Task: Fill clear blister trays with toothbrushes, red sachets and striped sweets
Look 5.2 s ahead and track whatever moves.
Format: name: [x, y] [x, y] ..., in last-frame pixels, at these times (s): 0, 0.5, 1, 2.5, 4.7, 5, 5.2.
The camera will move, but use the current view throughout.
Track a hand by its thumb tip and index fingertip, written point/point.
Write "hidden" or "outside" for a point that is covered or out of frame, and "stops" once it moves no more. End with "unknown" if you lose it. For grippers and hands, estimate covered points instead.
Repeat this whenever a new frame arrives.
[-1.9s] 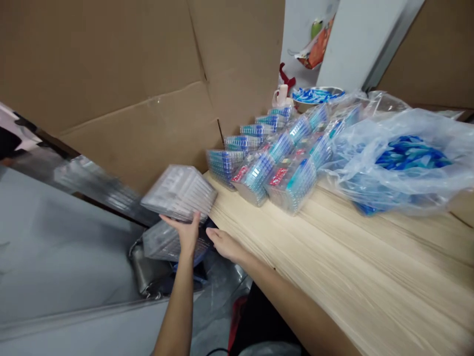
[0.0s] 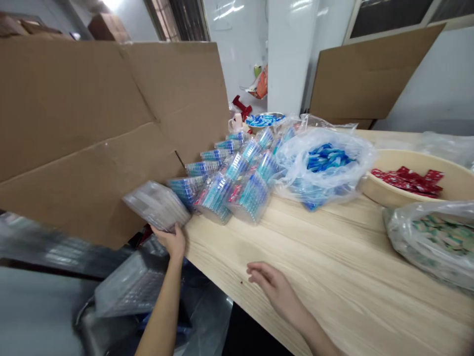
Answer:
stack of filled blister trays: [249, 198] [249, 198] [254, 198] [261, 221] [223, 147] stops
left hand: [179, 224]/[151, 225] [226, 228]/[221, 216] [251, 203]/[244, 192] [261, 210]/[255, 205] [208, 138]/[219, 146] unknown
right hand: [253, 271]/[247, 270] [323, 254]/[313, 252] [316, 249]/[309, 246] [292, 212]/[282, 232] [232, 133]/[222, 142] stops

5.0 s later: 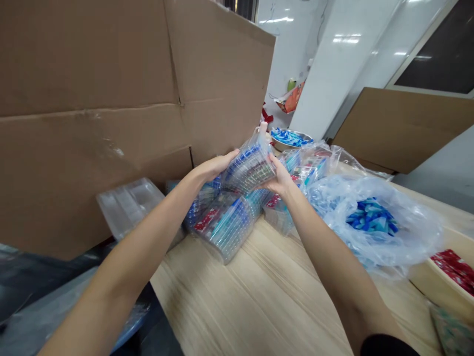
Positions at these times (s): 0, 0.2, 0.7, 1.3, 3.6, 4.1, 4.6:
stack of filled blister trays: [280, 211] [280, 211] [280, 211] [280, 211] [280, 211] [289, 207] [282, 207]
right hand: [269, 154]/[254, 160] [268, 152]/[257, 159] [271, 156]/[262, 163] [254, 153]/[250, 161] outside unknown

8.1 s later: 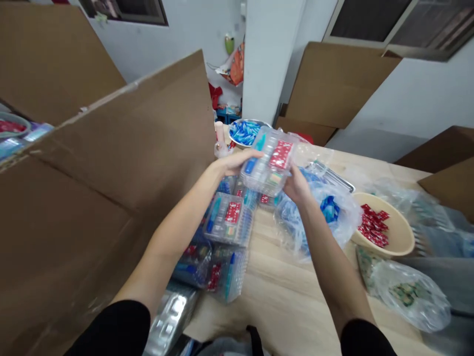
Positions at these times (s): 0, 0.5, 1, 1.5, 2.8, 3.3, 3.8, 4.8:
stack of filled blister trays: [269, 162] [238, 174] [239, 181] stops
left hand: [265, 157]/[268, 158] [233, 168]/[236, 173] [235, 178]/[236, 178] [234, 170]/[229, 168] [236, 287]/[239, 270] [240, 300]/[247, 288] [252, 342]/[258, 333] [249, 334]/[252, 323]
right hand: [288, 163]/[277, 166] [251, 170]/[248, 174] unknown

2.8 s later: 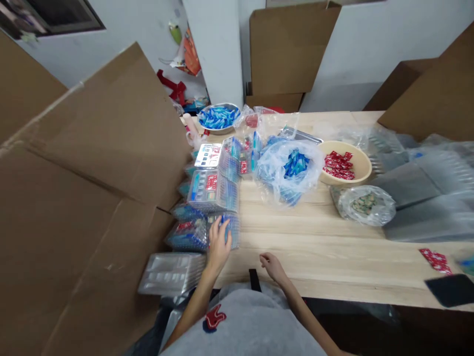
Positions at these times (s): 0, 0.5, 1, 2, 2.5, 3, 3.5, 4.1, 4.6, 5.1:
left hand: [227, 233]/[228, 222] [234, 243]/[238, 235] [252, 270]/[257, 265] [250, 267]/[252, 262] [251, 269]/[252, 265] [251, 269]/[251, 265] [250, 268]/[252, 264] [250, 270]/[251, 267] [250, 271]/[252, 269] [256, 279]/[260, 277]
right hand: [261, 257]/[257, 260] [258, 269]/[257, 267] [254, 269]/[254, 269] [250, 269]/[252, 270] [250, 270]/[252, 270] [253, 269]/[252, 270] [253, 268]/[251, 268] [251, 269]/[248, 270] [252, 270]/[248, 270] [249, 271]/[245, 274]

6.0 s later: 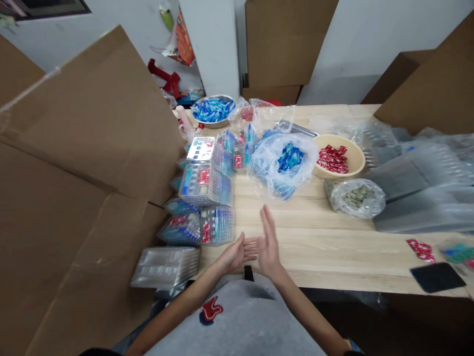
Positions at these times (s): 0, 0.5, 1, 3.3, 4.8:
clear bag of striped sweets: [356, 197] [356, 197] [356, 197] [422, 217] outside
left hand: [243, 234]/[261, 242] [276, 274]/[287, 245] [305, 277]/[318, 261] unknown
right hand: [255, 237]/[256, 213] [253, 249]/[251, 243] [318, 239]/[294, 231] [375, 226]/[369, 233] outside

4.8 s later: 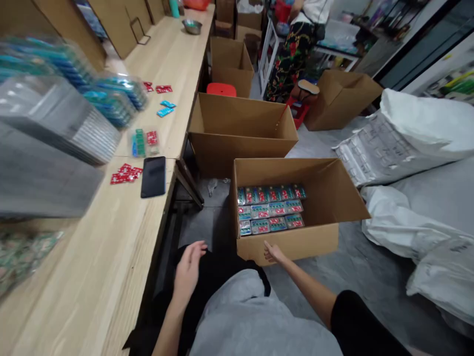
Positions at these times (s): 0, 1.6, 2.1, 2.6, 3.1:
left hand: [199, 246]/[204, 244] [220, 255]/[221, 253] [211, 268]/[208, 262] [202, 303]/[200, 299] [237, 314]/[238, 322]
right hand: [263, 240]/[262, 245] [243, 257]/[243, 258] unknown

